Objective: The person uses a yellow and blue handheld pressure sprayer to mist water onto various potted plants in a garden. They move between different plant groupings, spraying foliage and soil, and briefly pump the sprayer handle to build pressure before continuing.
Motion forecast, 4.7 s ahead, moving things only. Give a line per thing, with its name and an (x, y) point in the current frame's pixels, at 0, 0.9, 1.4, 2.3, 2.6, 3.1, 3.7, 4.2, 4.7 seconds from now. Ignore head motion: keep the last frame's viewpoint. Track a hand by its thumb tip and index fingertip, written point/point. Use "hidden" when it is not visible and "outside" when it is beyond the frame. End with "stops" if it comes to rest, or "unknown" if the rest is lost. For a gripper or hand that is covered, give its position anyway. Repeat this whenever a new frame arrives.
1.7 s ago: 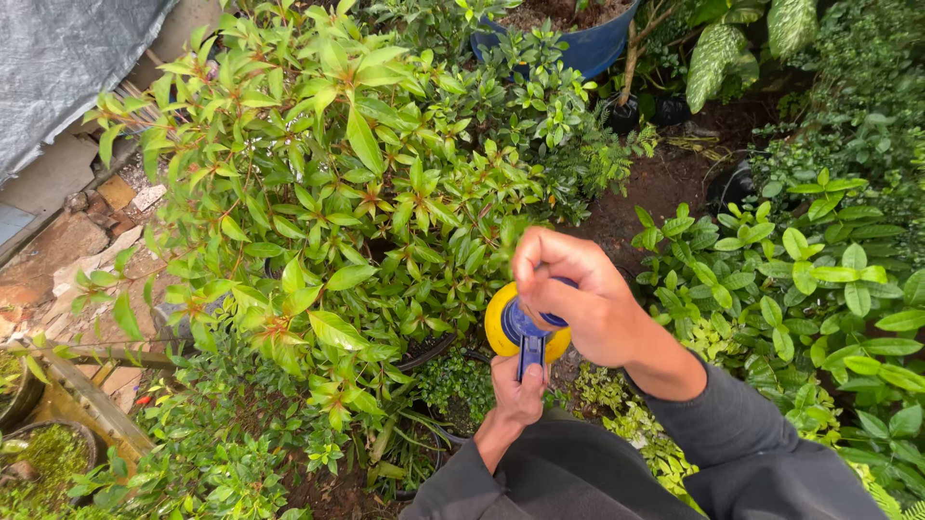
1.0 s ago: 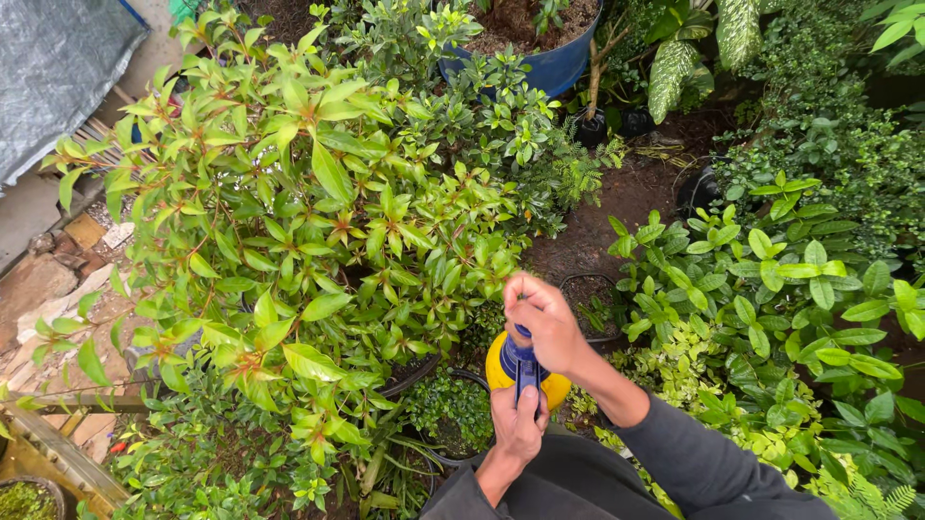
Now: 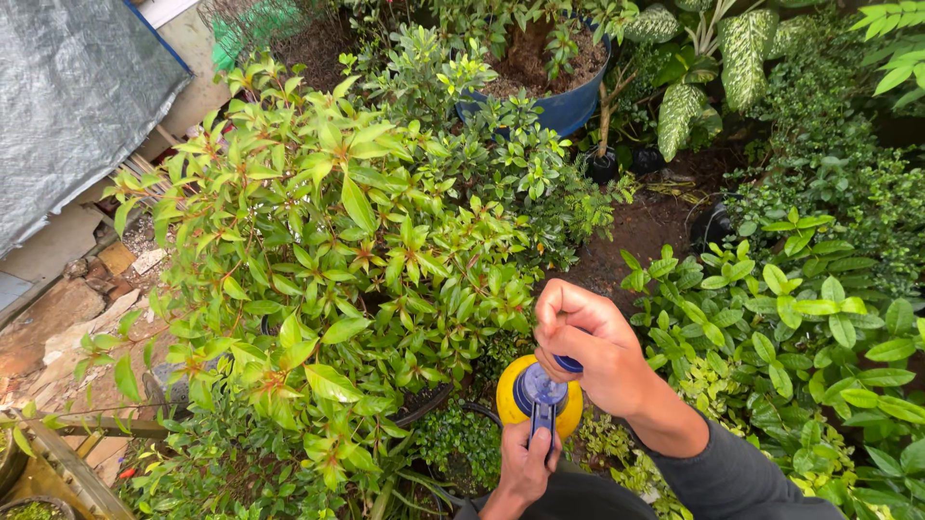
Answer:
yellow and blue pressure sprayer: (539, 396) (534, 403) (531, 411) (545, 411) (537, 398) (538, 415) (531, 397) stops
left hand: (545, 426)/(554, 451) (526, 434)/(546, 466) (513, 428)/(544, 456) (524, 449)/(547, 474) (523, 439)/(546, 462) (523, 442)/(548, 470) (527, 432)/(538, 464) (523, 432)/(537, 462) (520, 430)/(536, 472)
right hand: (544, 334)/(554, 332) (565, 324)/(582, 321) (521, 347)/(524, 342) (567, 324)/(561, 303) (561, 324)/(560, 309) (539, 363)/(526, 352) (576, 351)/(557, 332) (526, 371)/(516, 330) (570, 355)/(535, 357)

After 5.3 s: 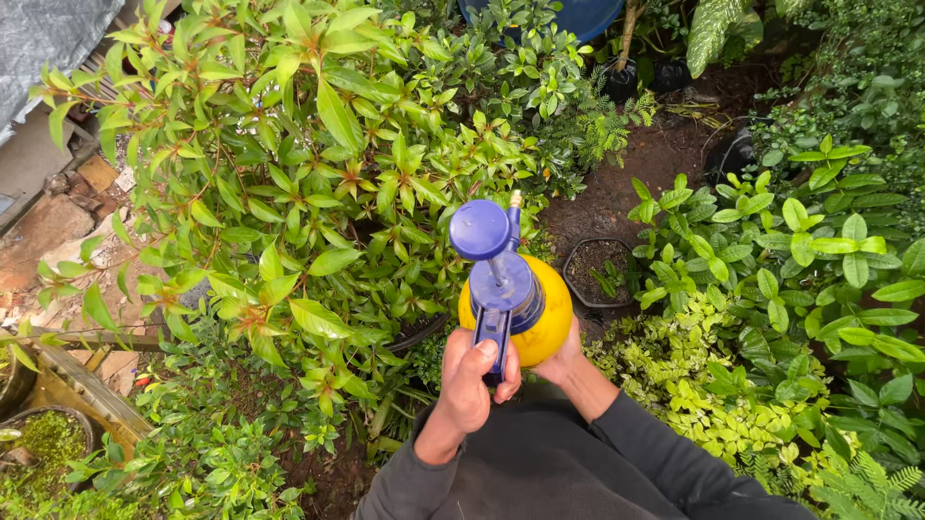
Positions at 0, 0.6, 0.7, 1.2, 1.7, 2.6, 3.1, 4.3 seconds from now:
yellow and blue pressure sprayer: (509, 300) (501, 294) (500, 298) (508, 331) (501, 331) (456, 354) (458, 360) (460, 373)
left hand: (487, 346)/(508, 375) (492, 339)/(509, 364) (497, 342)/(514, 370) (516, 378)/(526, 409) (508, 377)/(520, 408) (474, 412)/(490, 403) (475, 405)/(499, 422) (468, 415)/(486, 447)
right hand: (553, 289)/(513, 281) (538, 284)/(499, 282) (534, 286)/(495, 287) (537, 309)/(509, 315) (532, 307)/(504, 312) (478, 296)/(446, 321) (479, 325)/(456, 341) (482, 343)/(465, 359)

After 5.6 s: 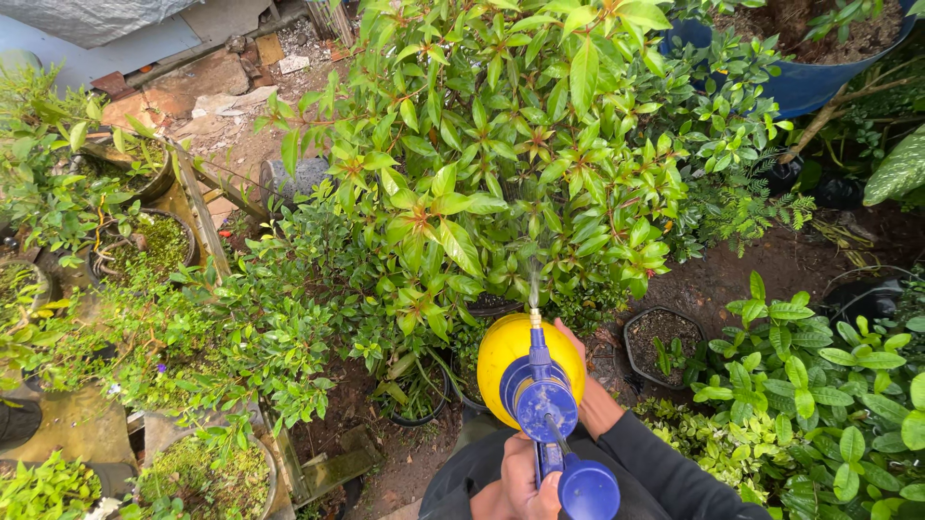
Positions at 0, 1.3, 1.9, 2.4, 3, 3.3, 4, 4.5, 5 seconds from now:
yellow and blue pressure sprayer: (535, 381) (525, 389) (517, 397) (516, 393) (529, 379) (536, 377) (532, 369) (552, 375) (549, 378)
left hand: (548, 479)/(537, 447) (548, 457)/(559, 473) (540, 455)/(556, 470) (536, 443)/(554, 462) (551, 428)/(559, 455) (558, 435)/(557, 462) (553, 422)/(554, 451) (573, 433)/(567, 461) (571, 433)/(565, 464)
right hand: (556, 320)/(524, 336) (550, 340)/(518, 353) (541, 348)/(509, 363) (538, 351)/(509, 363) (555, 347)/(526, 351) (558, 347)/(536, 350) (557, 345)/(534, 348) (567, 358)/(545, 362) (566, 358)/(545, 362)

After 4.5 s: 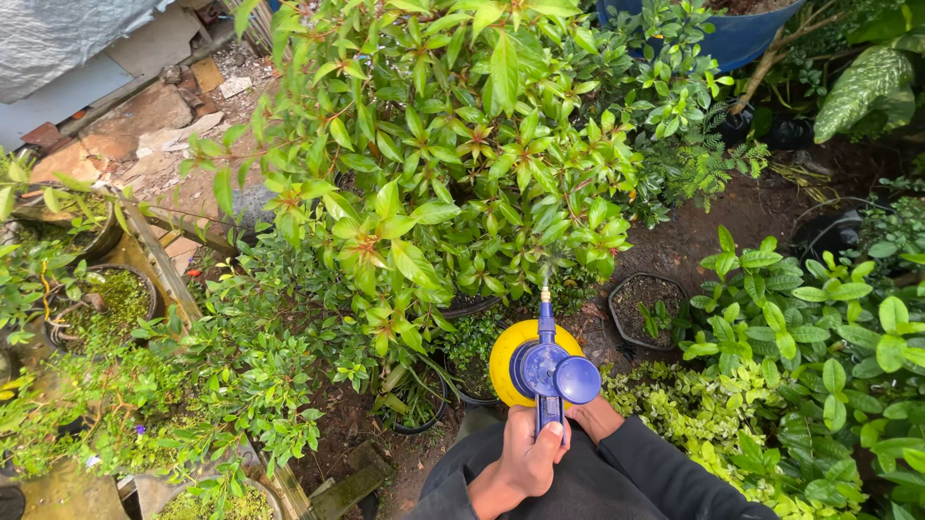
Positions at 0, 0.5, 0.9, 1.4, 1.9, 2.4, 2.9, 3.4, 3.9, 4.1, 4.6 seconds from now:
yellow and blue pressure sprayer: (538, 367) (536, 370) (533, 372) (513, 372) (507, 374) (520, 375) (511, 379) (512, 373) (526, 370) (535, 368) (553, 373)
left hand: (559, 424)/(559, 451) (557, 423)/(557, 454) (554, 437)/(556, 459) (528, 420)/(541, 442) (516, 415)/(535, 434) (532, 419)/(547, 443) (521, 418)/(541, 436) (523, 414)/(541, 432) (542, 419)/(552, 444) (556, 419)/(558, 447) (568, 420)/(568, 450)
right hand: (555, 346)/(534, 354) (555, 346)/(534, 353) (553, 352)/(529, 363) (538, 336)/(509, 344) (533, 341)/(504, 349) (543, 344)/(514, 350) (535, 346)/(505, 352) (538, 343)/(509, 348) (551, 338)/(522, 344) (560, 346)/(535, 351) (579, 353)/(552, 358)

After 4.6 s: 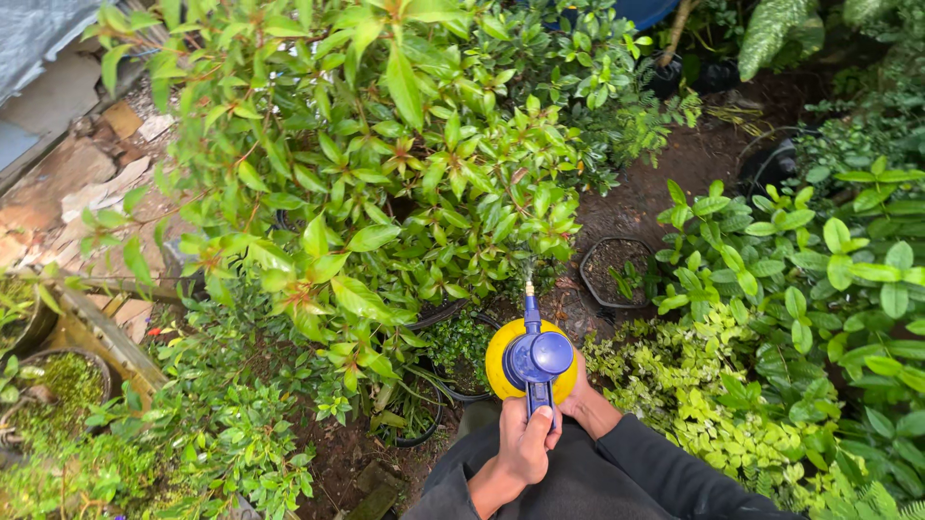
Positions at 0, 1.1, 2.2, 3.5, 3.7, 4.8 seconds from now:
yellow and blue pressure sprayer: (530, 361) (526, 367) (499, 360) (492, 355) (492, 356) (509, 345)
left hand: (547, 407)/(551, 436) (538, 407)/(554, 431) (511, 404)/(530, 420) (508, 404)/(525, 420) (512, 410)/(526, 424) (536, 398)/(543, 419)
right hand: (556, 335)/(531, 344) (550, 337)/(522, 343) (523, 322)/(496, 333) (514, 312)/(487, 326) (514, 309)/(487, 326) (529, 299)/(507, 313)

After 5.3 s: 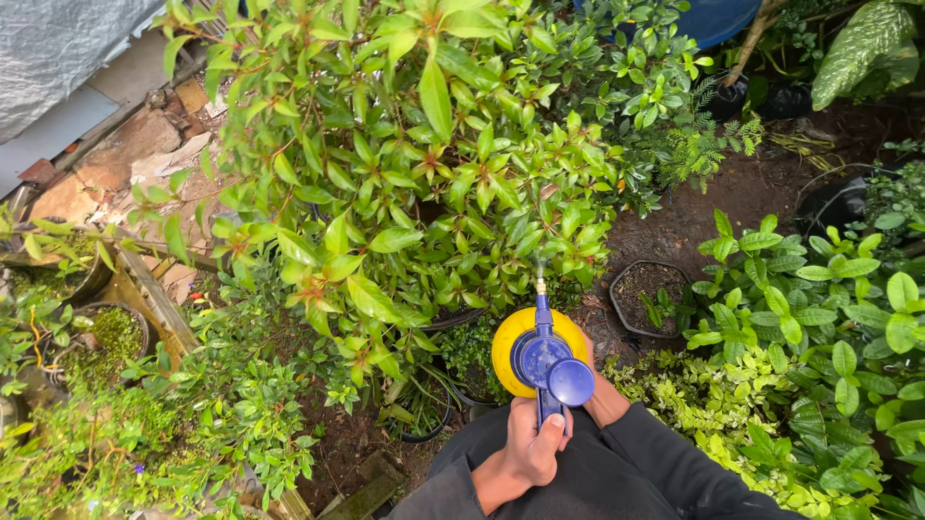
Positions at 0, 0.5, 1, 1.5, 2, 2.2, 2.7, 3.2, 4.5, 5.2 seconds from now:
yellow and blue pressure sprayer: (541, 355) (575, 352) (606, 376) (601, 387) (593, 388) (590, 386) (581, 382) (578, 380) (586, 380) (594, 374)
left hand: (559, 414)/(562, 440) (595, 408)/(593, 433) (621, 432)/(620, 456) (610, 447)/(616, 468) (605, 453)/(612, 471) (603, 452)/(610, 470) (595, 446)/(604, 465) (592, 447)/(596, 466) (604, 450)/(606, 471) (614, 440)/(614, 465)
right hand: (564, 318)/(542, 320) (598, 327)/(572, 323) (635, 348)/(602, 344) (635, 361)/(599, 357) (625, 357)/(589, 353) (621, 354)/(584, 352) (613, 348)/(575, 349) (610, 343)/(575, 341) (616, 339)/(581, 342) (621, 340)/(591, 340)

